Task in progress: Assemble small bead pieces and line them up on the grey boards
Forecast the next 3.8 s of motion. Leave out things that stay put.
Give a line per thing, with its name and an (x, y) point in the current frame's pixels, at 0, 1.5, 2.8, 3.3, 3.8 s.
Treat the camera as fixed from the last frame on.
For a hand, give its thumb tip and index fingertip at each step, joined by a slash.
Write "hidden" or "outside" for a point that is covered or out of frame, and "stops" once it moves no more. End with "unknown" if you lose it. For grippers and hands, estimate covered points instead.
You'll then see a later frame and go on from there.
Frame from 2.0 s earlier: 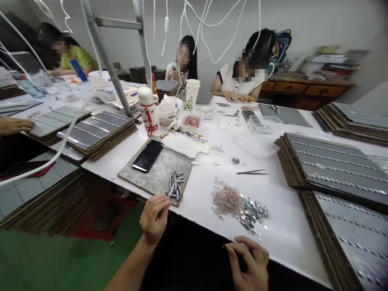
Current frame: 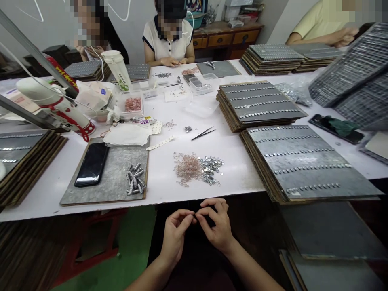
small silver bead piece: (195, 213) (195, 217) (383, 181) (356, 187) (354, 186)
left hand: (193, 215)/(193, 213) (193, 219)/(197, 215) (175, 200)/(177, 195) unknown
right hand: (201, 213)/(198, 216) (194, 218)/(199, 221) outside/(373, 185) (363, 184)/(351, 187) (361, 183)/(349, 183)

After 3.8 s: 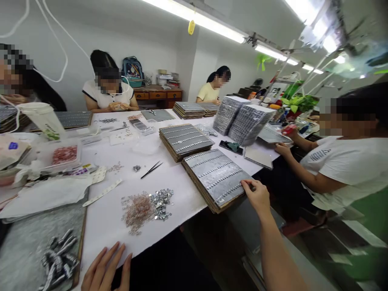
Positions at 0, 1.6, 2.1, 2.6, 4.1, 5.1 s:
small silver bead piece: hidden hidden (151, 257) (148, 259) (152, 264) (150, 265)
left hand: (124, 256)/(122, 245) (147, 271)/(148, 280) (74, 290)/(78, 289) outside (149, 268)/(150, 264) (146, 267)/(147, 262)
right hand: (243, 180)/(242, 182) (157, 265)/(150, 256) (155, 253)/(156, 251) (150, 256)/(152, 254) (158, 260)/(156, 266) (157, 261)/(155, 265)

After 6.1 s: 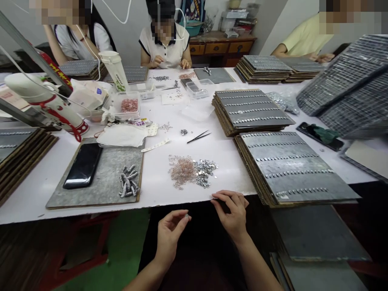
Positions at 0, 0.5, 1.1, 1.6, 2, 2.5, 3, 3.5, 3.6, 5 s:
small silver bead piece: (189, 217) (188, 218) (188, 217) (215, 206) (366, 186) (336, 188) hidden hidden hidden hidden
left hand: (187, 217)/(187, 211) (187, 221)/(187, 215) (184, 221)/(188, 218) (179, 221)/(184, 213) (171, 198)/(171, 186) (176, 202)/(179, 187) (166, 205)/(171, 200) (169, 205)/(174, 201) (168, 206)/(174, 204) (123, 197)/(125, 196)
right hand: (214, 198)/(214, 197) (190, 220)/(193, 224) (187, 218)/(190, 217) (219, 207)/(217, 208) (373, 183)/(361, 187) (344, 187)/(335, 189) (256, 185)/(256, 178) (181, 208)/(177, 194) (181, 207)/(178, 193) (192, 211)/(192, 211)

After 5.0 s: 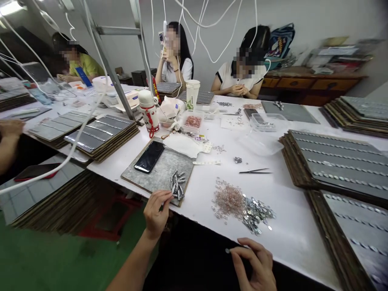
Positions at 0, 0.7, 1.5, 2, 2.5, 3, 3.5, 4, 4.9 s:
small silver bead piece: (227, 251) (225, 249) (231, 258) (230, 254) (229, 255) (229, 257) (227, 257) (224, 256) outside
left hand: (170, 197)/(174, 197) (217, 253)/(212, 254) (230, 258)/(229, 253) (227, 253)/(225, 251) (227, 253)/(225, 249) (227, 257)/(225, 249) (225, 258)/(224, 250) (220, 258)/(226, 256) (209, 221)/(214, 212)
right hand: (233, 253)/(232, 252) (235, 253)/(231, 254) (237, 262)/(232, 261) (238, 259)/(234, 257) (257, 252)/(261, 237) (267, 250)/(266, 249) (239, 261)/(240, 261) (224, 256)/(227, 261) outside

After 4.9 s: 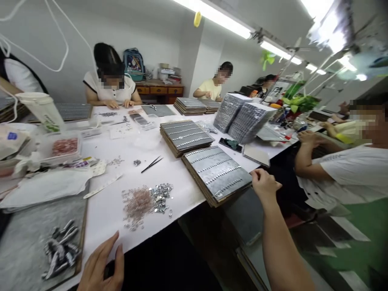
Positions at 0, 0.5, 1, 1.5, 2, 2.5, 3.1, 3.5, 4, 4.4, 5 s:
small silver bead piece: (252, 172) (246, 178) hidden hidden hidden hidden hidden hidden hidden hidden hidden
small silver bead piece: hidden hidden hidden hidden hidden hidden (143, 272) (146, 260) (147, 261) (143, 273) (149, 254)
left hand: (121, 245)/(119, 232) (131, 242)/(131, 223) (118, 251)/(122, 243) (127, 251)/(127, 233) (122, 256)/(127, 251) (129, 268)/(132, 266) (136, 259)/(141, 265) (146, 265)/(151, 264) (140, 264)/(143, 272) (141, 264)/(143, 276) (95, 274)/(101, 271)
right hand: (254, 172)/(253, 174) (246, 177)/(245, 178) unknown

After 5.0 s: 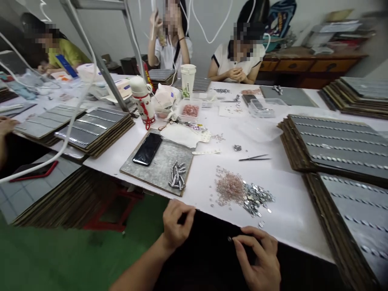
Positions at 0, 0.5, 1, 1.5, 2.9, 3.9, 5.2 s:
left hand: (192, 211)/(195, 212) (173, 188)/(175, 188) (172, 187)/(174, 186) (171, 193)/(172, 194) (227, 239)/(227, 235) (226, 238)/(226, 235) (226, 237)/(225, 231)
right hand: (237, 240)/(236, 241) (235, 234)/(235, 234) (235, 232)/(235, 233) (238, 235)/(236, 237) (234, 240)/(230, 241) (240, 242)/(236, 241) (258, 239)/(254, 233)

